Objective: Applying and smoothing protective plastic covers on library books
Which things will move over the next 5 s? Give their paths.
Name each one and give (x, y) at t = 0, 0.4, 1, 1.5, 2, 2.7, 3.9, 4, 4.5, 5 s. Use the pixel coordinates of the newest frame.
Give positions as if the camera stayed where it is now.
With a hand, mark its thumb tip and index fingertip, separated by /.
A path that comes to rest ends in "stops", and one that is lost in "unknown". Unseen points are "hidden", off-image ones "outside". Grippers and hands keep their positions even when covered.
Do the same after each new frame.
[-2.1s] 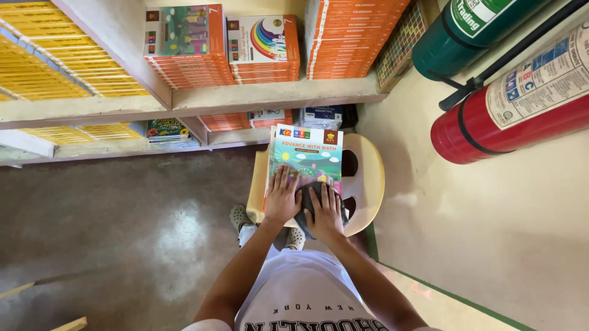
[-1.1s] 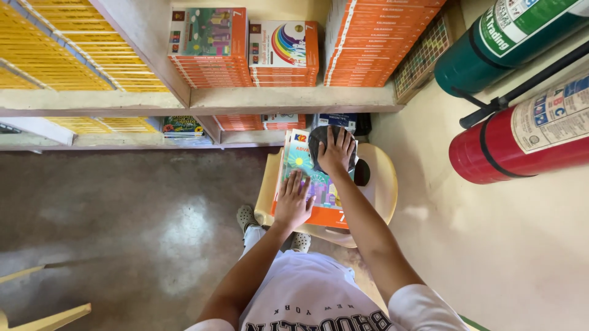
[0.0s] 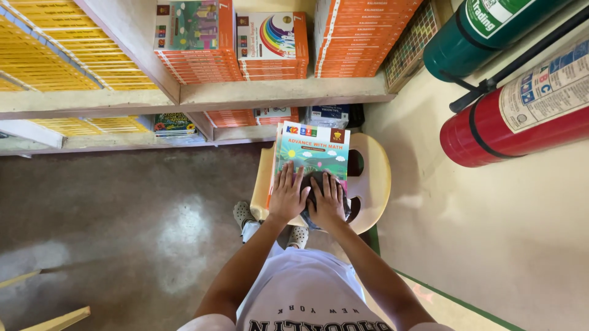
round dark gray cloth pad: (323, 199) (315, 160) (316, 151) (324, 204) (318, 176) (319, 147) (332, 150) (333, 146) (327, 151) (290, 196)
left hand: (310, 187)/(303, 166) (309, 189)/(303, 168) (307, 188)/(301, 166) (308, 187)/(302, 166) (309, 188)/(304, 168) (305, 187)/(303, 169) (301, 188)/(302, 168) (301, 189)/(302, 169) (301, 189)/(302, 167) (310, 201)/(306, 177)
right hand: (308, 202)/(310, 177) (303, 160)/(306, 141) (305, 151)/(308, 131) (312, 205)/(315, 182) (304, 179)/(308, 155) (307, 147)/(315, 126) (320, 149)/(328, 129) (321, 143)/(329, 123) (316, 150)/(324, 130) (311, 192)/(307, 172)

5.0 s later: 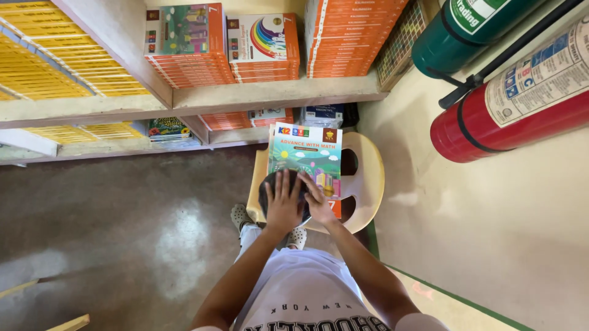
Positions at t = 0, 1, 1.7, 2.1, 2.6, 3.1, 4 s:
round dark gray cloth pad: (284, 197) (287, 147) (284, 180) (282, 207) (283, 179) (286, 145) (280, 198)
left hand: (304, 200)/(299, 177) (305, 148)/(302, 128) (303, 181)/(302, 160) (301, 211)/(301, 191) (301, 180)/(301, 161) (303, 148)/(302, 128) (299, 201)/(297, 180)
right hand: (305, 191)/(300, 172) (317, 186)/(317, 166) (316, 188)/(318, 168) (312, 191)/(317, 168) (311, 191)/(317, 168) (311, 189)/(317, 167) (313, 179)/(317, 158)

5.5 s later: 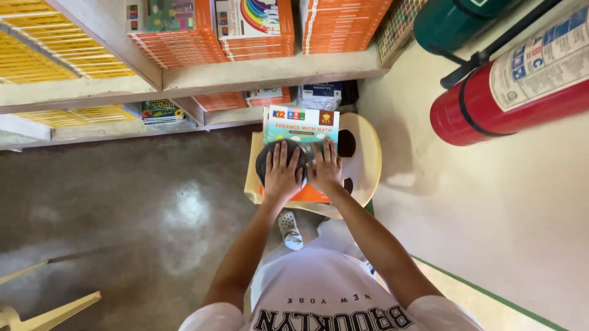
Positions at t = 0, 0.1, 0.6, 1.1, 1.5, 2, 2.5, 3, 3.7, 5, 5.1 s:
round dark gray cloth pad: (282, 165) (280, 177) (283, 174) (284, 131) (283, 166) (283, 187) (284, 137) (283, 149) (281, 174) (278, 191) (278, 191)
left hand: (302, 168)/(298, 147) (301, 180)/(298, 159) (302, 173)/(300, 152) (304, 131)/(300, 111) (304, 165)/(302, 144) (302, 188)/(302, 167) (304, 137)/(301, 117) (298, 147)/(292, 126) (296, 173)/(294, 153) (296, 194)/(295, 173) (297, 193)/(297, 172)

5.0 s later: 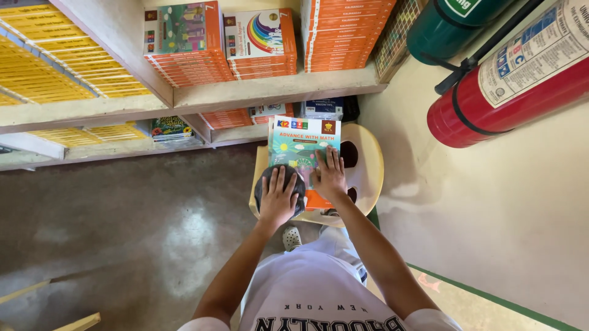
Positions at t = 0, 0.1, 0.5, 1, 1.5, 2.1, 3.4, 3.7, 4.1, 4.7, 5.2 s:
round dark gray cloth pad: (280, 192) (280, 192) (292, 172) (292, 137) (293, 181) (293, 173) (289, 195) (286, 185) (288, 145) (296, 159) (285, 194)
left hand: (297, 195)/(297, 174) (299, 194)/(298, 174) (311, 172)/(309, 152) (310, 138)/(306, 119) (312, 182)/(311, 160) (313, 173)/(311, 152) (308, 199)/(307, 177) (305, 186)/(301, 165) (307, 144)/(301, 125) (315, 163)/(317, 143) (304, 197)/(303, 176)

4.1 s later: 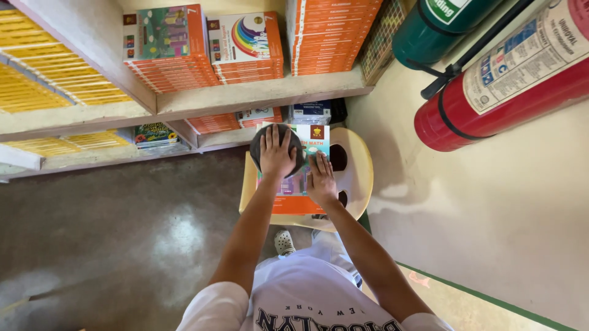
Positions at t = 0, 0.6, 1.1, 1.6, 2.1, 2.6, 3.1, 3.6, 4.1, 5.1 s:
round dark gray cloth pad: (277, 151) (286, 165) (275, 200) (274, 154) (279, 152) (282, 203) (285, 187) (292, 144) (289, 159) (286, 163)
left hand: (296, 149)/(290, 130) (305, 168)/(306, 148) (294, 203)/(293, 182) (293, 154)/(289, 134) (298, 156)/(297, 137) (299, 208)/(302, 187) (304, 190)/(304, 170) (311, 146)/(310, 125) (308, 162)/(306, 141) (306, 163)/(304, 142)

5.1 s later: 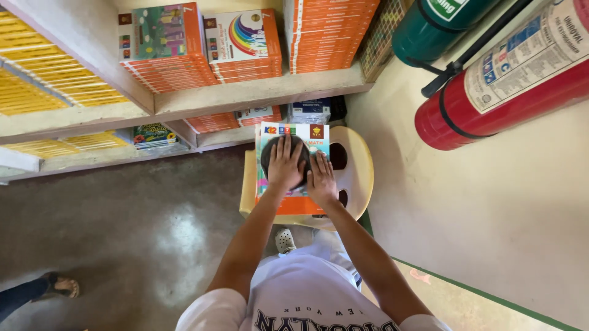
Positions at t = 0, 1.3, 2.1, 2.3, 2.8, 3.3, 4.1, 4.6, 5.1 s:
round dark gray cloth pad: (285, 163) (273, 207) (275, 142) (275, 145) (281, 195) (280, 197) (287, 147) (286, 191) (281, 203)
left hand: (305, 163)/(302, 142) (292, 209)/(289, 187) (294, 140)/(288, 121) (294, 144)/(289, 125) (300, 197)/(299, 176) (300, 198)/(297, 177) (307, 148)/(304, 128) (305, 194)/(307, 174) (300, 205)/(303, 186)

